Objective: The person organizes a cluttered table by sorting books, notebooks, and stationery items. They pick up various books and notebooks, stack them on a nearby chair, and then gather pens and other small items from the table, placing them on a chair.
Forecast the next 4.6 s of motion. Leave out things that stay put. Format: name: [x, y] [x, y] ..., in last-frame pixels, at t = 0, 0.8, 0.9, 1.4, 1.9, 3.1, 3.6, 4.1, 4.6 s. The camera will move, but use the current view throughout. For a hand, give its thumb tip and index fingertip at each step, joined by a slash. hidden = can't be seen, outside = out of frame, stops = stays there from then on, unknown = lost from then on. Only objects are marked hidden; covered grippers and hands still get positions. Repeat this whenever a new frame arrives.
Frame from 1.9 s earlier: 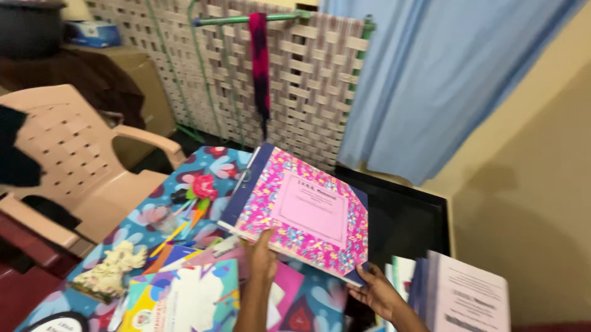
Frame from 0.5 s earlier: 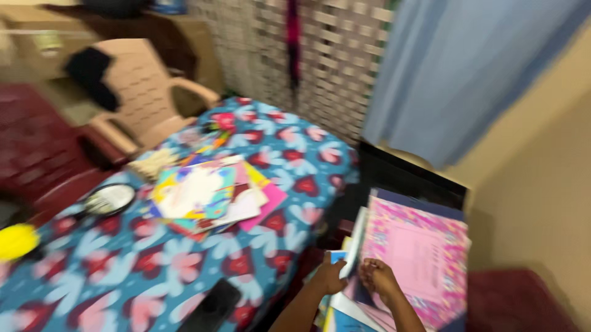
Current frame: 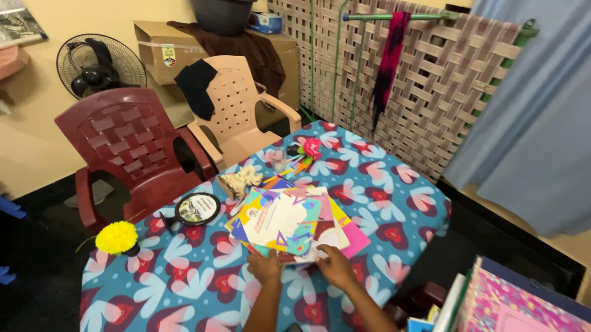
colorful geometric school notebook: [280, 221] [307, 228] [344, 234] outside outside [540, 318] [540, 318] hidden hidden
pink and maroon notebook with torn cover: [328, 224] [328, 224] [328, 224] [328, 224] [328, 224] [310, 229] [397, 245] outside outside
left hand: [272, 247]/[258, 251] [306, 251]/[289, 240] [336, 261]/[319, 243] outside outside [289, 254]/[281, 245] [370, 270]/[364, 253] outside outside
right hand: [318, 258]/[319, 246] [328, 279]/[334, 260] [366, 276]/[379, 259] outside outside [331, 247]/[343, 243] [409, 288]/[404, 288] outside outside

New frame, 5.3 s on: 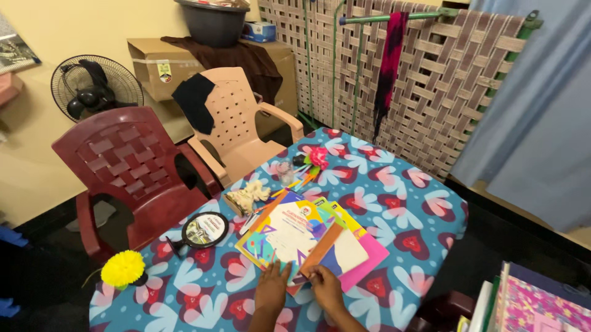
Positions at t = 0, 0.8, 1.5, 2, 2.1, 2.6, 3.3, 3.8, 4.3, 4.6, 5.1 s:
colorful geometric school notebook: [286, 235] [441, 313] outside outside outside outside outside outside hidden hidden hidden
orange notebook: [322, 247] [322, 247] [322, 247] [322, 247] [322, 247] [297, 232] [306, 263] outside outside outside outside
left hand: [279, 279]/[289, 258] [377, 325]/[367, 306] outside outside/[429, 325] [394, 313]/[393, 298] [318, 266]/[298, 249] [311, 281]/[281, 263] outside/[481, 331] outside outside [375, 308]/[372, 294]
right hand: [313, 272]/[312, 267] outside/[457, 329] outside outside outside/[419, 311] [328, 275]/[328, 252] [357, 271]/[355, 268] outside outside outside [398, 321]/[400, 307]

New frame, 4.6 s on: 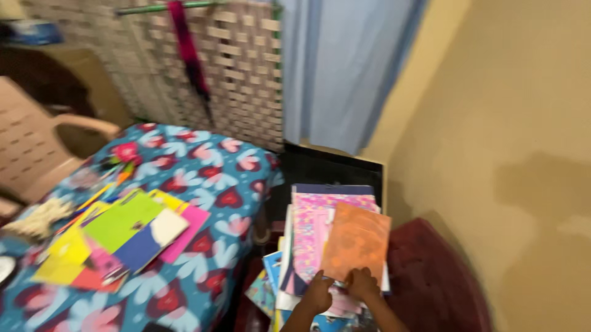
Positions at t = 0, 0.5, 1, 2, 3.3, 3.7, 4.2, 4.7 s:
orange notebook: [356, 244] [364, 225] [364, 225] hidden hidden hidden hidden hidden
green and blue notebook: [136, 229] [136, 229] [132, 231] [358, 245] hidden [384, 231] [384, 231] hidden
pink and purple sunset notebook: [104, 261] [104, 261] [104, 261] [104, 261] [128, 236] [171, 224] [348, 227] [364, 248]
left hand: [329, 294]/[335, 276] [209, 257]/[205, 247] [159, 270]/[155, 268] [330, 282]/[331, 265] [129, 278]/[116, 268] [172, 263]/[164, 249] [329, 263]/[324, 240] [342, 301]/[348, 279]
right hand: [348, 284]/[349, 278] [229, 257]/[230, 247] [180, 253]/[182, 256] [367, 282]/[377, 274] [172, 241]/[182, 232] [217, 237]/[218, 235] [372, 261]/[371, 259] [364, 307]/[367, 274]

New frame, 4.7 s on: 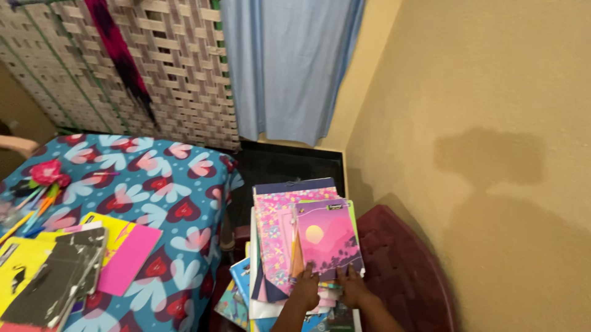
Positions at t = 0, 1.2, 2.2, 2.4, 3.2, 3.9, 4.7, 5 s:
yellow and black flamingo notebook: [42, 277] [72, 275] [318, 221] [324, 234] [347, 224] stops
yellow and black flamingo notebook: hidden [57, 260] [57, 260] [57, 260] [57, 260] [22, 272] [197, 248] [320, 236]
left hand: [314, 295]/[317, 272] [74, 313]/[60, 309] [295, 248]/[290, 238] [308, 267]/[298, 249] [220, 268]/[216, 256] [113, 289]/[124, 281] [219, 274]/[207, 250] [309, 260]/[296, 234]
right hand: [335, 298]/[335, 264] [112, 269]/[120, 248] [344, 243]/[343, 243] [338, 266]/[349, 243] [232, 260]/[234, 253] [124, 273]/[141, 257] [277, 259]/[277, 251] [356, 267]/[358, 260]

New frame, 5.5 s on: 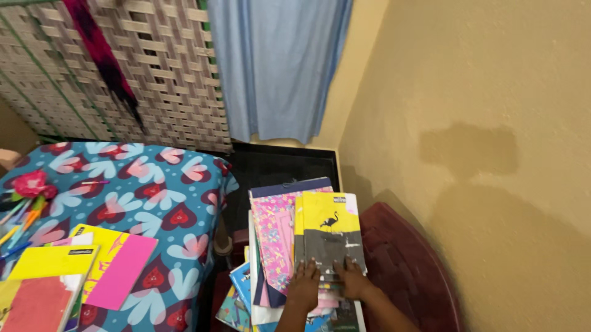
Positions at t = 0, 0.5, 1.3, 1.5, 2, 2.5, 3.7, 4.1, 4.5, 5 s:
yellow and black flamingo notebook: [332, 236] [309, 241] stops
yellow and red notebook: [26, 304] [26, 304] [32, 321] [45, 331] [199, 250] [339, 238] [325, 217] stops
yellow and pink giraffe notebook: [55, 262] [55, 262] [55, 262] [55, 262] [55, 262] [55, 262] [38, 291] [50, 289] [77, 300] [150, 257]
left hand: [309, 289]/[317, 269] [261, 285]/[257, 271] outside outside [196, 283]/[179, 259] [330, 280]/[324, 257] outside/[15, 322] outside/[51, 321] outside/[135, 316] [175, 297]/[158, 290]
right hand: [338, 293]/[333, 260] [279, 271]/[283, 266] [102, 285]/[112, 272] [106, 294]/[121, 286] [242, 256]/[241, 248] [361, 265]/[366, 257] [93, 312]/[91, 291] [108, 325]/[104, 306] [143, 295]/[153, 287] [190, 256]/[189, 252]

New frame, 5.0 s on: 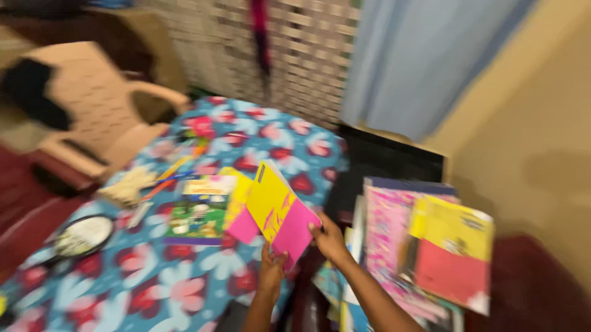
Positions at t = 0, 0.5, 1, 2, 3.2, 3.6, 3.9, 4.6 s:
yellow and pink giraffe notebook: [282, 214] [456, 243] [461, 251] hidden hidden hidden [467, 306] hidden
English composition book: [200, 212] [200, 212] [200, 212] [212, 215] [445, 247] [469, 247] stops
left hand: [284, 254]/[270, 242] [416, 273]/[414, 245] [386, 272]/[390, 256] [197, 234]/[189, 232] [413, 295]/[419, 276] [387, 282]/[389, 262] [310, 257]/[306, 243] [253, 242]/[249, 237]
right hand: [310, 224]/[308, 221] [474, 279]/[478, 277] [413, 257]/[427, 240] [236, 237]/[236, 226] [455, 288]/[470, 268] [419, 270]/[426, 246] [333, 253]/[334, 235] [284, 227]/[293, 208]

